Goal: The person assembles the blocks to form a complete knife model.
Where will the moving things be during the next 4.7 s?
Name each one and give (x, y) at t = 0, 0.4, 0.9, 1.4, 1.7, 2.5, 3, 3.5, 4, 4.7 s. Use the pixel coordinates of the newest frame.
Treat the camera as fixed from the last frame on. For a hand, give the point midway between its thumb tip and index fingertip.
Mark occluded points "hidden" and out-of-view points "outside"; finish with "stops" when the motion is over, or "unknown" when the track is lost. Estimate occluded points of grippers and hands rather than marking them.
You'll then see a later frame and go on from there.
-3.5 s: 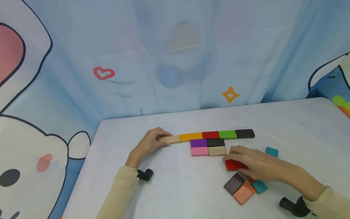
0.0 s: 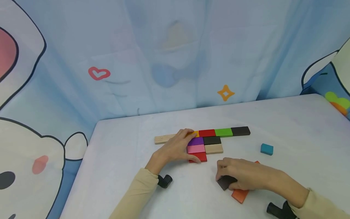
dark brown block: (227, 181) (224, 171) (216, 156) stops
bright orange block: hidden hidden (248, 176) (248, 176) (248, 176) (248, 176) (248, 176) (252, 169) (252, 170) (242, 148)
left hand: (208, 145) (208, 145) (208, 145) (208, 145) (208, 145) (208, 146) (208, 145) (217, 146) (226, 145) (226, 145)
right hand: (231, 184) (228, 172) (220, 156) (220, 157) (220, 157) (224, 158) (223, 157) (252, 168) (256, 172) (245, 151)

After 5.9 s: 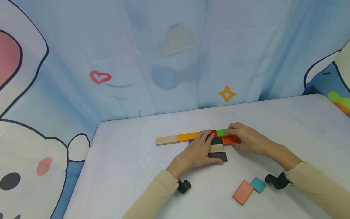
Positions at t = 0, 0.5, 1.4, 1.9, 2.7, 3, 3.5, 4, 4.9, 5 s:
salmon orange block: (243, 192) (243, 192) (242, 193) (239, 188) (234, 146) stops
right hand: (236, 141) (236, 142) (243, 197) (243, 190) (238, 147) (237, 147) (238, 149) (238, 149) (263, 153) (268, 155)

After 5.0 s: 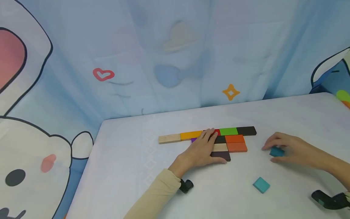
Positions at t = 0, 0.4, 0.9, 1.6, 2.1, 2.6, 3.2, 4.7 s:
small blue block: (277, 151) (277, 152) (253, 139) (249, 139) stops
small teal block: (261, 185) (261, 185) (261, 185) (261, 185) (261, 185) (260, 184) (252, 171) (248, 167)
right hand: (273, 154) (279, 153) (259, 140) (255, 140) (255, 141) (257, 181) (255, 174) (250, 168)

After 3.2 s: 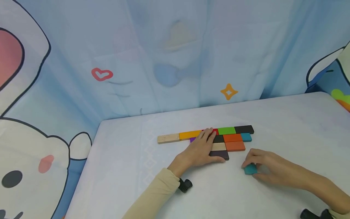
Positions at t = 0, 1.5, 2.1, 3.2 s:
small teal block: (250, 169) (247, 166) (247, 166) (234, 156)
right hand: (254, 172) (248, 167) (253, 170) (239, 156)

